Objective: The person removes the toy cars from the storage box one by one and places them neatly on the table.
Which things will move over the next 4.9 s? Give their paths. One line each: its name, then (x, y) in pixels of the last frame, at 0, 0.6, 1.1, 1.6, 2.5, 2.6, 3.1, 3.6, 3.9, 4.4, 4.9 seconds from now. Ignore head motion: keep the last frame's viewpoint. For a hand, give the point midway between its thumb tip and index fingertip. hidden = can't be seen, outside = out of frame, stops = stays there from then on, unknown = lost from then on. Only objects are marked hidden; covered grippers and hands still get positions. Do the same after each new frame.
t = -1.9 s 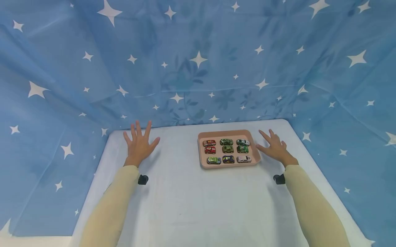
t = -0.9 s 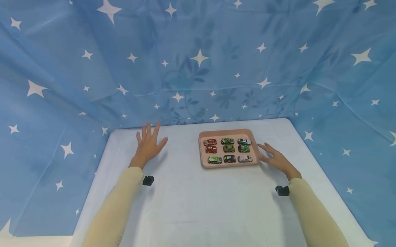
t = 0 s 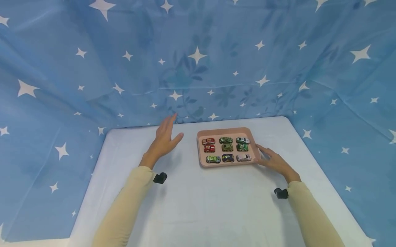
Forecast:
white and green toy car: (243, 140) (243, 140) (243, 140) (243, 140) (243, 140) (243, 140) (244, 143) (244, 143) (244, 141) (236, 131) (221, 127)
left hand: (182, 123) (200, 123) (222, 123) (240, 130) (247, 136) (246, 138) (247, 143) (247, 146) (247, 144) (240, 132) (226, 126)

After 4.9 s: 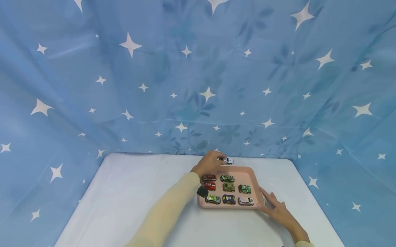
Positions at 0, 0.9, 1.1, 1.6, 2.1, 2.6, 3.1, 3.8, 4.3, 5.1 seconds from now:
white and green toy car: (226, 161) (200, 160) (194, 162) (188, 170) (188, 174) stops
left hand: (230, 160) (203, 160) (197, 162) (190, 171) (190, 175) (190, 175) (192, 166) (214, 160) (235, 164) (254, 181)

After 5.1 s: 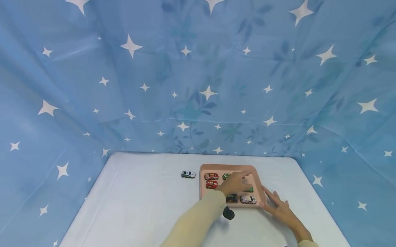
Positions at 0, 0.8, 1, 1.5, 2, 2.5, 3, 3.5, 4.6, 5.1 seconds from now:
bright green toy car: (249, 188) (248, 187) (249, 188) (249, 185) (237, 175) (214, 164) (200, 163) (188, 170) (187, 186) (187, 186)
left hand: (255, 179) (254, 190) (254, 189) (253, 187) (243, 178) (221, 166) (206, 165) (195, 171) (194, 188) (191, 176)

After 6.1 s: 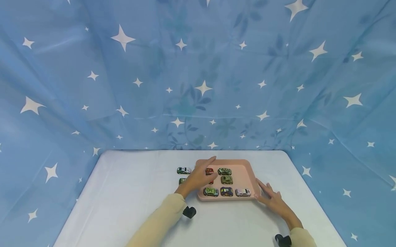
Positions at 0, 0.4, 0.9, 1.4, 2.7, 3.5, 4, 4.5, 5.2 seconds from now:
white and pink toy car: (243, 193) (243, 193) (243, 193) (243, 193) (245, 192) (245, 189) (237, 179) (222, 176) (196, 178)
left hand: (220, 166) (234, 169) (245, 173) (253, 181) (252, 195) (251, 191) (242, 182) (229, 178) (202, 180)

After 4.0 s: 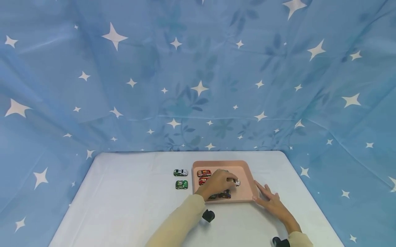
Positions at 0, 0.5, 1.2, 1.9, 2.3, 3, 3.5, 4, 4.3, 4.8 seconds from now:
white and pink toy car: (235, 181) (219, 178) (193, 181) (180, 194) (181, 198) stops
left hand: (240, 183) (227, 180) (199, 182) (187, 196) (188, 199) (188, 197) (192, 178) (204, 171) (213, 169) (224, 167)

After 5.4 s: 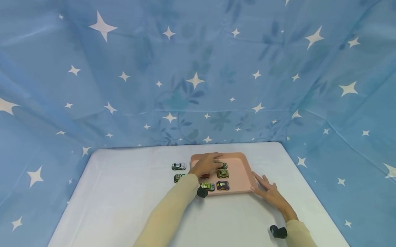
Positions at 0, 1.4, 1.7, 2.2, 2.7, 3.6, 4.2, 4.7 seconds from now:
green camouflage toy car: (222, 165) (223, 164) (219, 161) (207, 158) (187, 155) (161, 162) (159, 167) (159, 167)
left hand: (227, 160) (226, 165) (222, 160) (211, 158) (191, 155) (164, 162) (161, 167) (162, 165)

